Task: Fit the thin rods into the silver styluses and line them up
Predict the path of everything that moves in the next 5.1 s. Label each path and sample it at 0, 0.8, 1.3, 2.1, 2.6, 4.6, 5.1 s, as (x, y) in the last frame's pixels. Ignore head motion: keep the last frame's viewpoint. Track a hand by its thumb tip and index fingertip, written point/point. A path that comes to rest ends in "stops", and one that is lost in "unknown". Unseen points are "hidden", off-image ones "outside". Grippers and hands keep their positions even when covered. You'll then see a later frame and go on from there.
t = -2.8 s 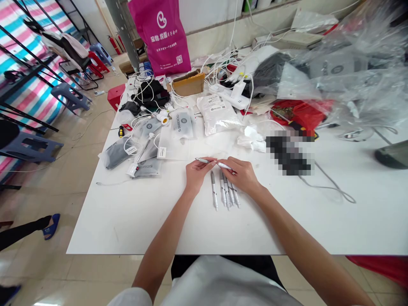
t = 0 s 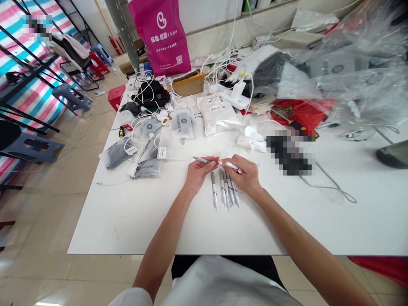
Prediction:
white stylus barrel: (234, 167) (226, 166) (237, 152) (231, 156) (233, 156) hidden (224, 166)
right hand: (224, 164)/(220, 164) (223, 164)/(217, 162) (229, 153)/(226, 155) (222, 157)/(219, 157) (224, 155)/(222, 160) unknown

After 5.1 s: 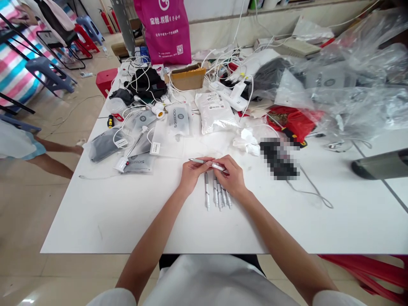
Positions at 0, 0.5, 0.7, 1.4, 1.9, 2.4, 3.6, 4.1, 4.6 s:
white stylus barrel: (219, 167) (222, 165) (233, 157) (227, 162) (227, 167) (227, 166) (226, 167) (226, 167) (216, 161)
left hand: (213, 164)/(213, 159) (207, 161)/(206, 159) (205, 158)/(206, 158) (207, 158)/(208, 159) (210, 159)/(210, 160) (208, 158)/(209, 159) (210, 161)/(212, 161) (211, 160)/(212, 161) (206, 158)/(207, 157)
right hand: (215, 166)/(212, 163) (217, 165)/(216, 162) (229, 159)/(221, 161) (222, 161)/(221, 156) (219, 165)/(214, 160) (219, 163)/(216, 157) (219, 166)/(214, 160) (219, 166)/(213, 159) (218, 164)/(209, 154)

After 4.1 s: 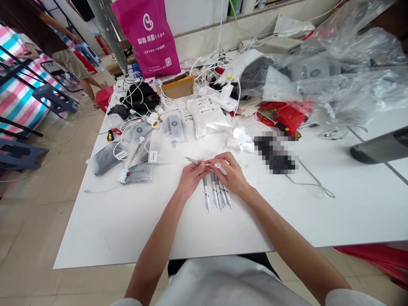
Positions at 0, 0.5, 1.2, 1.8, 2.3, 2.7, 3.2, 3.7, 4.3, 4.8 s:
white stylus barrel: (220, 168) (211, 163) (210, 165) (210, 164) (209, 166) (209, 167) (210, 165) stops
silver-grey stylus grip section: (193, 161) (187, 160) (193, 163) (178, 159) (192, 164) (193, 161) (196, 162) stops
left hand: (205, 163)/(207, 163) (201, 161)/(202, 160) (204, 164)/(204, 159) (192, 159)/(192, 154) (208, 166)/(208, 158) (201, 161)/(204, 156) (205, 166)/(202, 159) (199, 162)/(198, 159) (197, 162)/(193, 152) (196, 161)/(196, 157)

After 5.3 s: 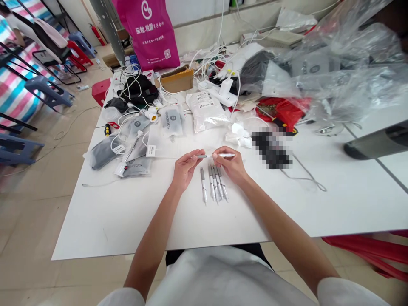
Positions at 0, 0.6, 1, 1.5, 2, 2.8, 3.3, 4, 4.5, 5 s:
white stylus barrel: (226, 156) (255, 146) (256, 146) (247, 145) (241, 191) (228, 185) stops
silver-grey stylus grip section: (201, 156) (239, 161) (239, 162) (232, 158) (233, 178) (222, 169) stops
white stylus barrel with thin rod: (205, 193) (205, 193) (205, 193) (205, 193) (205, 193) (201, 196) (217, 179) (247, 147) stops
silver-grey stylus grip section: (202, 174) (202, 174) (202, 174) (202, 174) (202, 174) (202, 175) (194, 173) (233, 164) (236, 164) (232, 165)
left hand: (197, 157)/(198, 152) (176, 150)/(186, 148) (176, 150)/(187, 149) (178, 151)/(189, 150) (203, 170)/(203, 166) (201, 180)/(201, 173) (195, 176)/(196, 174) (184, 153)/(188, 154) (182, 152)/(190, 152) (194, 157)/(199, 156)
right hand: (213, 154)/(215, 156) (261, 135)/(256, 153) (263, 136)/(257, 153) (260, 131)/(252, 148) (241, 202)/(236, 190) (227, 192)/(223, 178) (223, 188)/(224, 176) (250, 138)/(250, 149) stops

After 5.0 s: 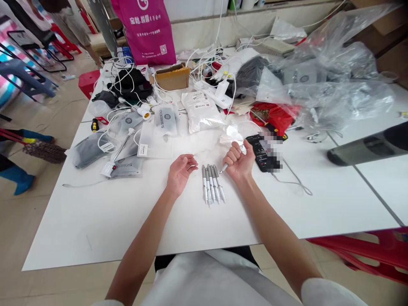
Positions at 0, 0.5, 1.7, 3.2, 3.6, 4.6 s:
white stylus barrel with thin rod: (239, 151) (209, 156) (198, 158) (214, 153) (214, 154) (204, 159)
silver-grey stylus grip section: (225, 167) (194, 157) (184, 155) (165, 152) (168, 153) (174, 152)
left hand: (188, 159)/(193, 158) (189, 158)/(190, 159) (184, 157)/(182, 150) (161, 149)/(167, 151) (164, 149)/(170, 150) (174, 152)/(171, 139)
right hand: (244, 139)/(242, 153) (220, 144)/(213, 155) (202, 162)/(196, 161) (211, 156)/(207, 154) (211, 157)/(207, 154) (204, 161)/(200, 161)

